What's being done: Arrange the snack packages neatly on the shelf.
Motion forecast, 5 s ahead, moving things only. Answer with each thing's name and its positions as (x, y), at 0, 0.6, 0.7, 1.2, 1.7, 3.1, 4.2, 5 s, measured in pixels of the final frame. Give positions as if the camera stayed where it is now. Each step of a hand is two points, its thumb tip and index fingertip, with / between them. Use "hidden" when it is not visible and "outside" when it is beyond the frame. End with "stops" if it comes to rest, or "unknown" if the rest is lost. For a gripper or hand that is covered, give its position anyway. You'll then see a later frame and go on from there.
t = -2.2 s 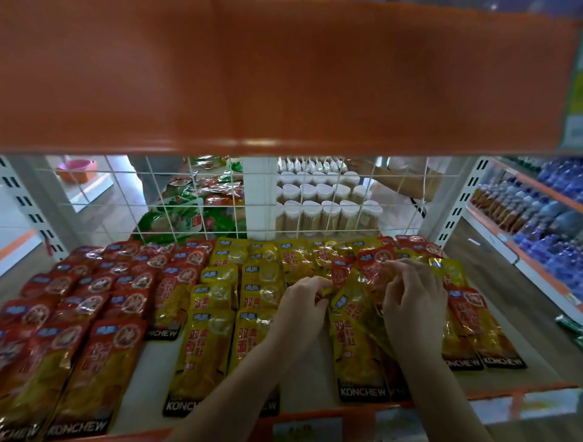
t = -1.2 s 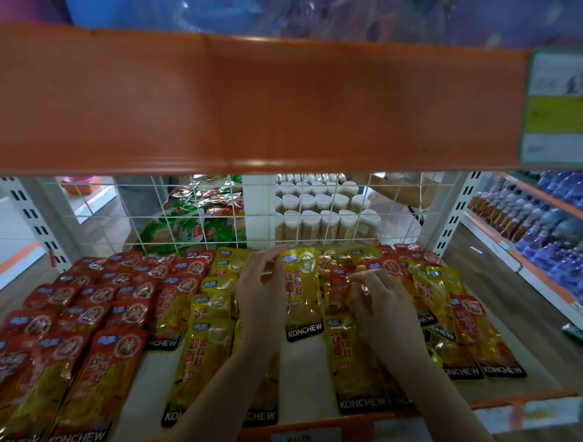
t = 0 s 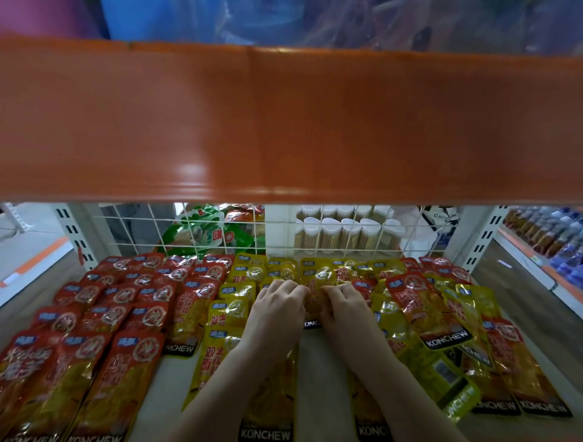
yellow snack packet: (368, 401) (368, 401) (368, 401) (368, 401) (368, 401) (380, 396) (354, 343) (318, 308)
left hand: (303, 293)/(310, 281) (304, 292)/(311, 283) (297, 287)/(305, 281) (286, 284)/(292, 277) (286, 287)/(293, 280) (358, 325)/(351, 314) (315, 279)/(319, 283) (283, 285)/(291, 278)
right hand: (322, 303)/(319, 288) (322, 292)/(320, 278) (320, 287)/(319, 275) (309, 285)/(313, 279) (304, 293)/(313, 280) (364, 329)/(359, 320) (352, 320)/(354, 292) (330, 288)/(330, 271)

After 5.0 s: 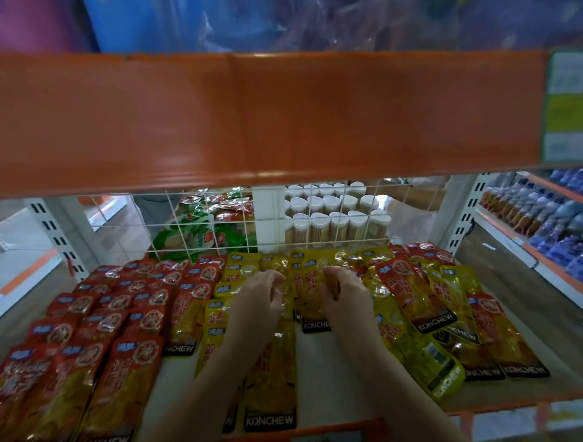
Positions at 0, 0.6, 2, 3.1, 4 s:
yellow snack packet: (312, 295) (306, 308) (314, 315) (313, 313) (318, 322)
yellow snack packet with barcode: (430, 363) (430, 363) hidden hidden (387, 328)
left hand: (277, 279)/(284, 272) (283, 287)/(290, 278) (326, 337)/(329, 299) (325, 317)/(322, 317) (344, 307)/(344, 309)
right hand: (322, 277)/(321, 262) (309, 294)/(314, 274) (314, 266)/(308, 259) (302, 261)/(306, 259) (395, 301)/(382, 292)

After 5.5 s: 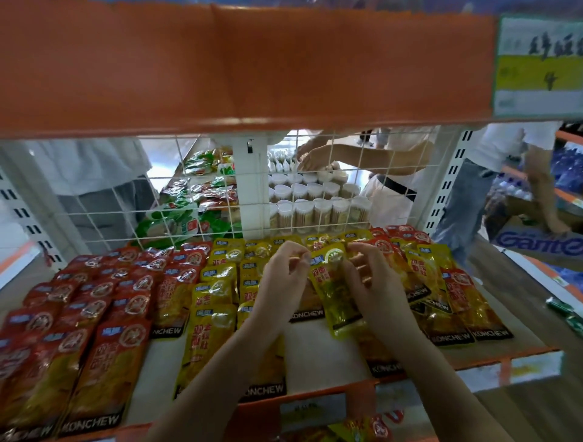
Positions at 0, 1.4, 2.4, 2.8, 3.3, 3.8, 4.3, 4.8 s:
yellow snack packet with barcode: (335, 290) (330, 298) (289, 304) (290, 307) (320, 317) stops
left hand: (309, 252)/(314, 254) (276, 268)/(287, 263) (286, 275)/(290, 268) (283, 271)/(288, 260) (295, 265)/(302, 255) (330, 272)/(334, 267) (347, 258)/(342, 266) (337, 246)/(342, 254)
right hand: (340, 262)/(343, 245) (320, 271)/(308, 270) (303, 288)/(311, 281) (302, 287)/(309, 285) (348, 264)/(347, 254) (347, 292)/(366, 268) (351, 274)/(373, 263) (360, 268)/(368, 261)

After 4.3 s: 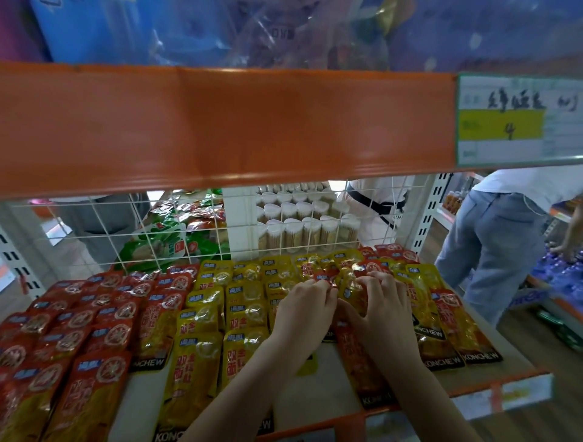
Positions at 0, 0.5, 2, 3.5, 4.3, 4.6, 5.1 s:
yellow snack packet with barcode: (308, 360) (308, 360) (308, 360) (282, 330) (237, 303) (243, 313) (298, 276)
yellow snack packet: (352, 292) (343, 286) (310, 344) (315, 368) (316, 375) stops
left hand: (335, 281)/(330, 289) (325, 269)/(330, 276) (259, 294)/(268, 289) (281, 288)/(290, 276) (247, 270)/(249, 250) (246, 274)/(251, 263) (274, 292)/(281, 291)
right hand: (339, 297)/(361, 284) (348, 292)/(356, 283) (316, 306)/(319, 284) (326, 311)/(318, 306) (259, 292)/(257, 289) (253, 305)/(253, 300) (309, 266)/(311, 259)

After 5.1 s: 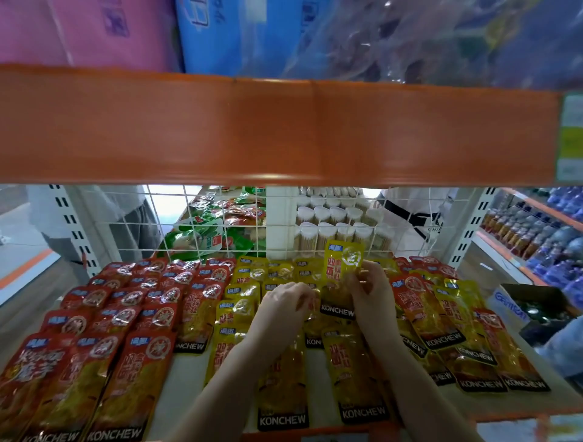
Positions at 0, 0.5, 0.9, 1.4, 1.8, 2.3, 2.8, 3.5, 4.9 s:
yellow snack packet with barcode: (340, 279) (324, 301) (321, 320) (319, 323) stops
yellow snack packet: (353, 375) (353, 375) (353, 375) (353, 375) (353, 375) (353, 375) (353, 375) (353, 375) (348, 387)
left hand: (310, 292)/(316, 292) (304, 288)/(311, 279) (303, 290)/(310, 279) (315, 300)/(318, 288) (317, 302)/(320, 288) (305, 271)/(307, 267) (303, 273)/(306, 268) (327, 291)/(314, 273) (328, 326)/(323, 294)
right hand: (347, 270)/(349, 264) (328, 290)/(341, 259) (328, 307)/(331, 274) (323, 305)/(317, 284) (324, 302)/(318, 283) (333, 276)/(327, 271) (331, 272)/(327, 265) (336, 271)/(327, 267) (328, 334)/(336, 306)

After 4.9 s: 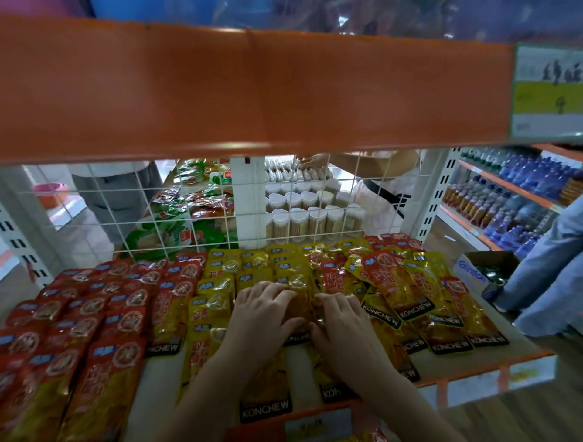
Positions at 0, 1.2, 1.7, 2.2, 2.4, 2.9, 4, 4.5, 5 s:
yellow snack packet: (328, 366) (338, 329) (309, 330) (310, 331) (311, 333) (306, 338) (314, 349) stops
red snack packet: (337, 283) (337, 283) (337, 283) (337, 283) (337, 283) (337, 283) (340, 284) (339, 277) (294, 289)
left hand: (306, 310)/(299, 279) (288, 286)/(294, 273) (269, 289)/(274, 277) (275, 288)/(278, 276) (277, 289)/(278, 277) (280, 288)/(280, 275) (338, 278)/(330, 251) (333, 269)/(318, 246) (277, 253)/(280, 252)
right hand: (307, 317)/(313, 290) (330, 282)/(332, 269) (307, 286)/(300, 280) (309, 287)/(306, 281) (307, 290)/(304, 279) (301, 296)/(302, 282) (340, 289)/(342, 275) (361, 270)/(355, 272) (355, 271)/(348, 267)

